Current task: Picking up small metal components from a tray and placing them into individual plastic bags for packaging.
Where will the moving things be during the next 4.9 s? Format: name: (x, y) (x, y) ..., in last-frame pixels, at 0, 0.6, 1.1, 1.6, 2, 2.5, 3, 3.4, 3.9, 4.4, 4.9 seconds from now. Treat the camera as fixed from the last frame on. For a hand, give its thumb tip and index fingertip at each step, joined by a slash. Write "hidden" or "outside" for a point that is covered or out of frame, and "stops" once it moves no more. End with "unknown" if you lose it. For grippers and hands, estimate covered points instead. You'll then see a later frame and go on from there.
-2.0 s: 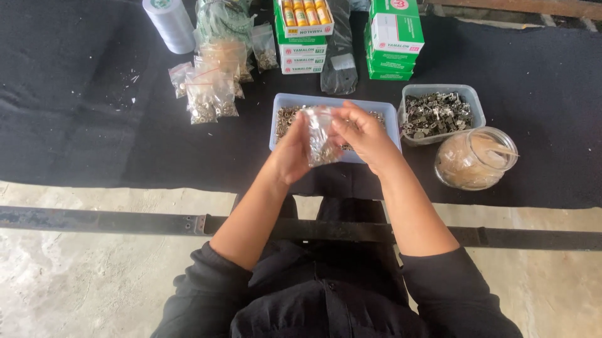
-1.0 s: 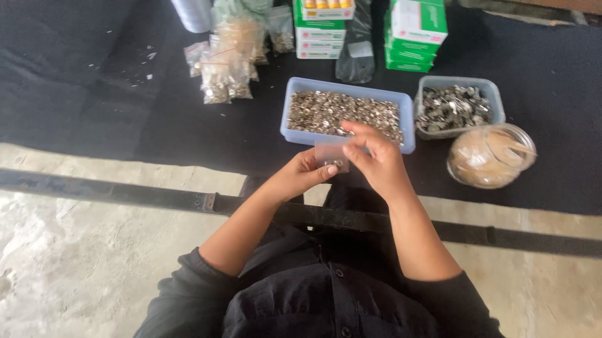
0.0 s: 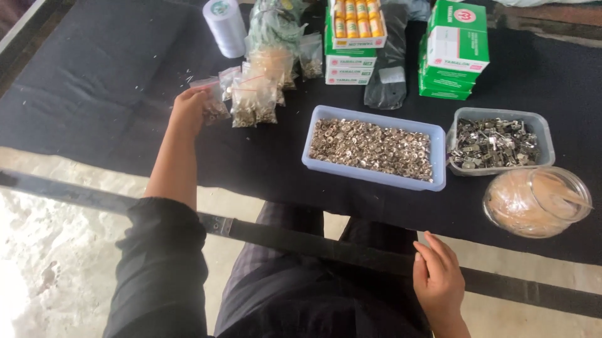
small clear zip bag of metal parts: (212, 101) (219, 96) (225, 92) (204, 95) (228, 111) (219, 113) stops
small clear zip bag with yellowish tint: hidden hidden hidden hidden hidden hidden (554, 190) (568, 178) (414, 189) (355, 218) (351, 227)
small clear zip bag of metal parts: (229, 83) (229, 83) (220, 85) (208, 88) hidden hidden hidden hidden hidden hidden hidden
left hand: (204, 98)/(212, 90) (225, 82)/(214, 79) (226, 80)/(226, 76) (195, 80)/(194, 88) (222, 97)/(216, 89) (215, 121)/(187, 100) (312, 210)/(301, 172) (312, 213)/(304, 178) (386, 239)/(381, 185) (373, 215)/(368, 207) (367, 235)/(365, 221)
right hand: (423, 253)/(418, 243) (419, 252)/(413, 242) (421, 251)/(412, 241) (423, 250)/(412, 242) (421, 252)/(411, 241) (553, 228)/(541, 240) (550, 201)/(560, 175) (600, 183)/(584, 188) (431, 196)/(413, 199) (404, 206)/(406, 188) (366, 235)/(362, 225)

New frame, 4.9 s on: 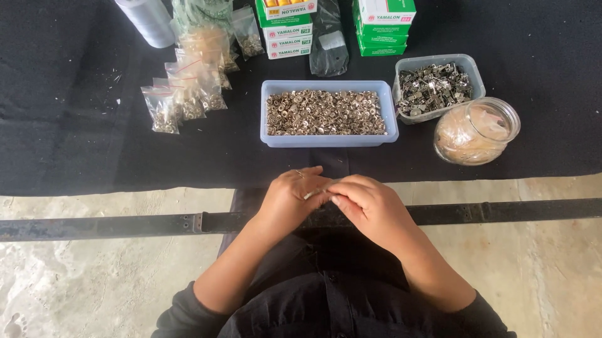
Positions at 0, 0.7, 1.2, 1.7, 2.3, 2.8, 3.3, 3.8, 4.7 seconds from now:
small clear zip bag with yellowish tint: (320, 192) (313, 223) (307, 205) (306, 201) (284, 123) (302, 94) (302, 103) (300, 101) (310, 108)
left hand: (336, 196)/(332, 184) (333, 235)/(342, 224) (321, 202)/(329, 192) (316, 197)/(325, 187) (293, 135)/(289, 105) (312, 105)/(304, 81) (310, 114)/(303, 90) (311, 113)/(301, 90) (320, 121)/(312, 95)
right hand: (334, 195)/(329, 186) (321, 231)/(314, 227) (318, 205)/(310, 199) (301, 122)/(285, 120) (347, 118)/(342, 112) (337, 122)/(331, 114) (342, 105)/(341, 97) (344, 100)/(337, 91) (328, 109)/(320, 104)

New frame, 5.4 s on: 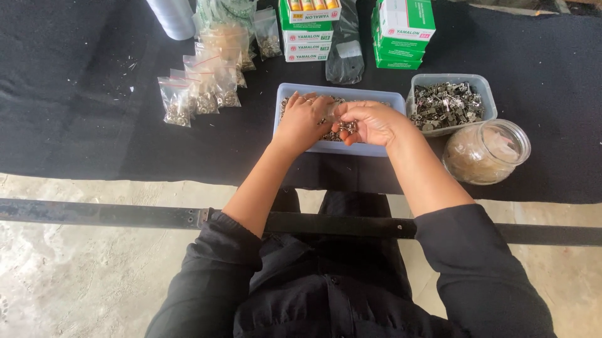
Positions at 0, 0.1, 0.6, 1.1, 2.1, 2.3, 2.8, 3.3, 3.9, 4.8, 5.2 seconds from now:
right hand: (342, 120)/(332, 115) (344, 120)/(335, 115) (357, 107)/(351, 97) (349, 108)/(344, 98) (350, 104)/(345, 94) (350, 102)/(344, 93) (348, 103)/(342, 93) (345, 102)/(339, 92) stops

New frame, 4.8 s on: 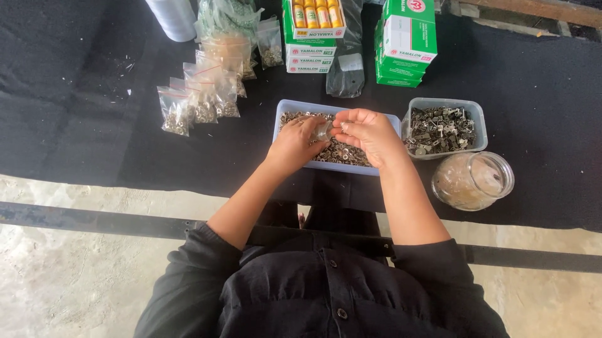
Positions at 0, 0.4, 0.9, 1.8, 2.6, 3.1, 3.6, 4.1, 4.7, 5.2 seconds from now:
right hand: (342, 128)/(337, 117) (342, 128)/(335, 115) (340, 128)/(334, 116) (339, 129)/(332, 113) (369, 99)/(341, 92) (344, 140)/(334, 136) (342, 146)/(337, 144) (363, 131)/(360, 124) (345, 123)/(342, 114) (337, 126)/(331, 115)

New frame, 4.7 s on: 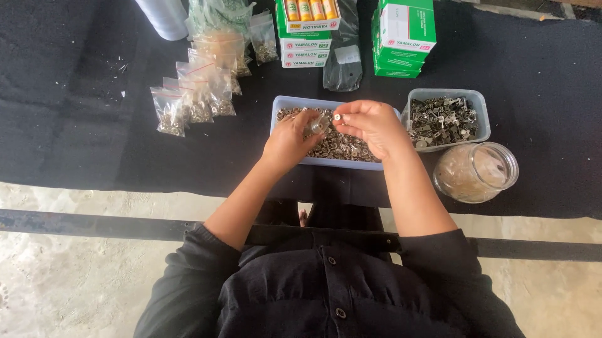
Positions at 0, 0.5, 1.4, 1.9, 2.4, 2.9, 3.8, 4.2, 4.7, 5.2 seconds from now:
small clear zip bag with yellowish tint: (319, 125) (317, 126) (317, 126) (317, 126) (318, 126) (318, 125) (313, 125) (321, 142) (328, 154) (325, 159)
left hand: (321, 137)/(316, 116) (323, 138)/(316, 117) (322, 138)/(316, 116) (323, 138)/(316, 116) (323, 139)/(316, 116) (322, 138)/(316, 116) (294, 101)/(322, 95) (322, 122)/(346, 124) (342, 190)/(353, 167) (323, 160)/(342, 151)
right hand: (343, 119)/(339, 110) (335, 122)/(328, 111) (333, 121)/(325, 109) (330, 121)/(321, 109) (336, 118)/(321, 107) (339, 116)/(323, 97) (349, 117)/(343, 104) (334, 128)/(336, 110) (328, 142)/(333, 141) (339, 144)/(332, 147)

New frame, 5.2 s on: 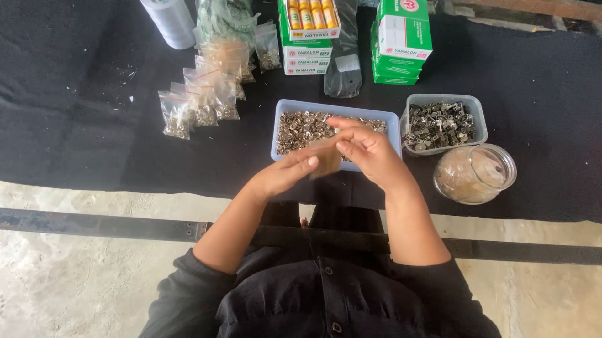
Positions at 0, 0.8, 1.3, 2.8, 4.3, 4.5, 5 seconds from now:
small clear zip bag with yellowish tint: (325, 157) (332, 160) (337, 171) (311, 174) (307, 123) (309, 124) (316, 128)
left hand: (322, 156)/(341, 150) (332, 173)/(334, 145) (343, 177)/(355, 161) (335, 176)/(347, 156) (315, 135)/(309, 110) (316, 137)/(310, 111) (325, 142)/(320, 116)
right hand: (337, 143)/(331, 146) (345, 168)/(339, 147) (343, 164)/(346, 162) (336, 168)/(328, 168) (361, 133)/(357, 125) (361, 133)/(357, 125) (336, 118)/(334, 108)

